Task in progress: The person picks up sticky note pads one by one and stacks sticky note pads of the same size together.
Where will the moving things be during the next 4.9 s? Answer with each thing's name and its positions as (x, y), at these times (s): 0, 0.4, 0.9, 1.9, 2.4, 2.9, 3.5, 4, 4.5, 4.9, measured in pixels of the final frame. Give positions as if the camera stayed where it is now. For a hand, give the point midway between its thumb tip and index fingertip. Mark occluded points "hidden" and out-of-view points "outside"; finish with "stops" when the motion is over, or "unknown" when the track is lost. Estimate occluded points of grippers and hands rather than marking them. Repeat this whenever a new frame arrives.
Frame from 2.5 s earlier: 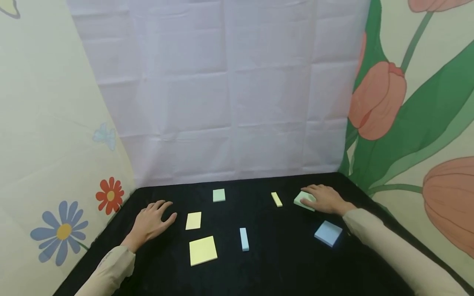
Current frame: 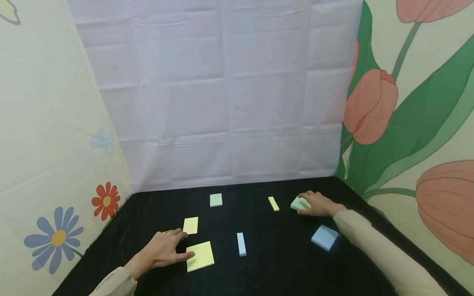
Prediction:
large yellow square sticky note pad: (200, 256) (200, 256) (200, 256) (200, 255) (201, 254) (204, 252) (207, 249) stops
left hand: (200, 245) (203, 249) (206, 256) (205, 258) (205, 258) (208, 255) stops

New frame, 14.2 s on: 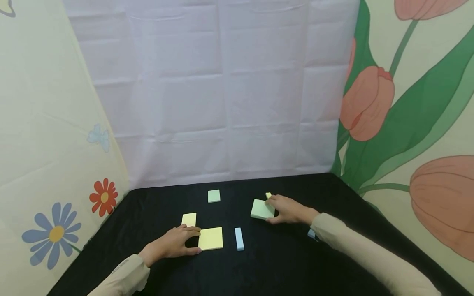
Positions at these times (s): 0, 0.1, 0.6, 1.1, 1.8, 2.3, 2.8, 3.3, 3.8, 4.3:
large green square sticky note pad: (263, 210) (261, 210) (255, 212) (250, 215) (243, 221) (237, 223) (230, 227) (221, 230) (214, 233) (211, 235)
large yellow square sticky note pad: (210, 238) (210, 239) (211, 238) (210, 238) (210, 238) (211, 238) (210, 239) (208, 241) (207, 244) (208, 248)
right hand: (276, 212) (275, 212) (268, 215) (263, 218) (256, 225) (250, 226) (242, 230) (234, 232) (226, 236) (223, 239)

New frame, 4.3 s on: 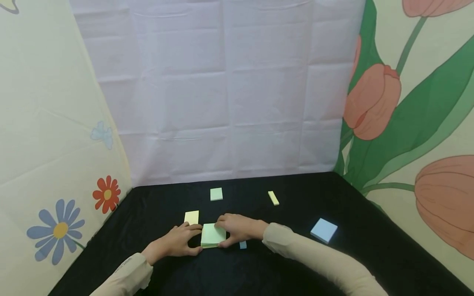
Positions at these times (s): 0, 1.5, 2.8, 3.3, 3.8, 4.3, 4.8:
right hand: (226, 237) (224, 238) (226, 237) (229, 235) (232, 235) (233, 235) (235, 232)

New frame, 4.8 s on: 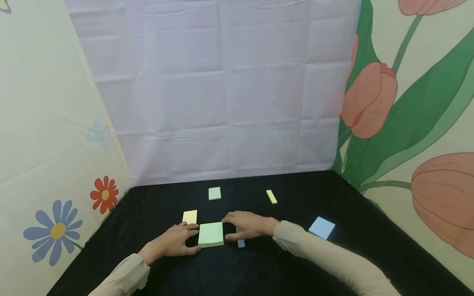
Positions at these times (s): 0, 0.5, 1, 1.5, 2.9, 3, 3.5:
left hand: (210, 241) (209, 240) (209, 234) (213, 229) (239, 228) (240, 229) (245, 230)
right hand: (233, 231) (235, 227) (237, 223) (243, 217) (259, 203) stops

